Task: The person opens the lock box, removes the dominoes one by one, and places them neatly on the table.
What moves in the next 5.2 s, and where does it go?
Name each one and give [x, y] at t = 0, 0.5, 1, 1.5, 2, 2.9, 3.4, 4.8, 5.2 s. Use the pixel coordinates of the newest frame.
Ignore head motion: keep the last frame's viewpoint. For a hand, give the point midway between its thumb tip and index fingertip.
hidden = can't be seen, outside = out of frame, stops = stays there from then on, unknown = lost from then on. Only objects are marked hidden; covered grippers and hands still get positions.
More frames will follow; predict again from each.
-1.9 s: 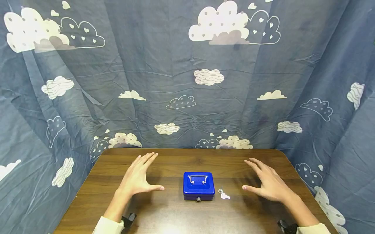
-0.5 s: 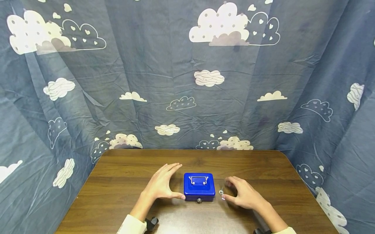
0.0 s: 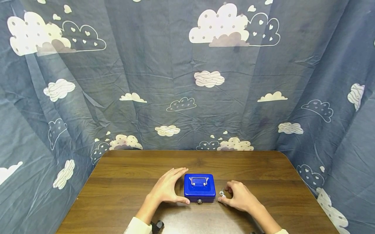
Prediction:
blue metal lock box: [199, 188] [199, 188] [199, 188] [199, 188] [200, 188] [200, 185] [200, 182] stops
silver keys on a ring: [223, 194] [223, 194] [222, 192] [222, 193] [223, 188] [221, 188] [214, 190] [205, 194] [204, 195]
left hand: [194, 184] [195, 185] [196, 185] [195, 184] [195, 184] [195, 179] [194, 176] stops
right hand: [227, 195] [227, 195] [227, 194] [228, 191] [228, 187] [226, 185] [219, 190] [211, 197] [211, 199]

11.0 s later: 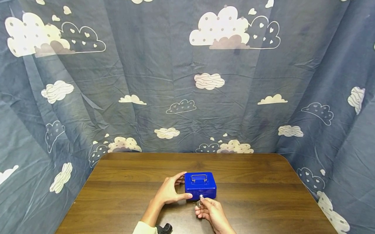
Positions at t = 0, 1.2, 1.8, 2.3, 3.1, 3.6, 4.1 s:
right hand: [204, 200] [217, 193] [217, 193] [217, 195] [218, 192] [218, 185] [218, 187]

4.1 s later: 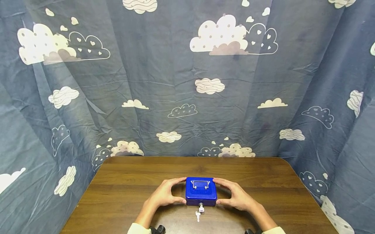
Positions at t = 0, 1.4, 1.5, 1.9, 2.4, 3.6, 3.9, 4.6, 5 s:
left hand: [192, 188] [192, 186] [192, 186] [192, 185] [192, 183] [192, 176] [192, 175] [192, 172] [192, 171]
right hand: [219, 190] [220, 188] [220, 188] [219, 188] [220, 185] [220, 178] [220, 176] [220, 174] [220, 173]

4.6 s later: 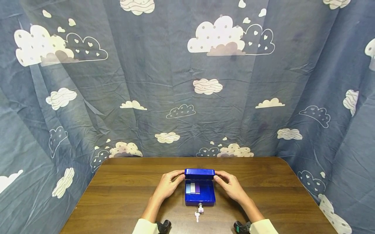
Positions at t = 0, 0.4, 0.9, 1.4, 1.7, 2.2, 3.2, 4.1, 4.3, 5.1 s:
left hand: [191, 172] [191, 171] [191, 170] [191, 169] [191, 170] [189, 174] [195, 185] [196, 188] stops
right hand: [219, 174] [218, 173] [218, 172] [217, 172] [217, 172] [221, 173] [209, 180] [205, 183] [204, 184] [201, 188]

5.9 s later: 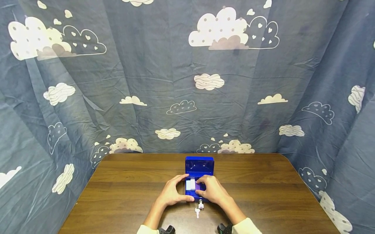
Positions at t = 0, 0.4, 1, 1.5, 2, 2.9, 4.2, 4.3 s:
purple domino: [197, 186] [197, 185] [198, 186] [200, 185] [203, 184] [211, 182] [220, 187] [220, 187]
right hand: [202, 186] [201, 184] [202, 186] [205, 184] [207, 184] [215, 182] [225, 187] [225, 187]

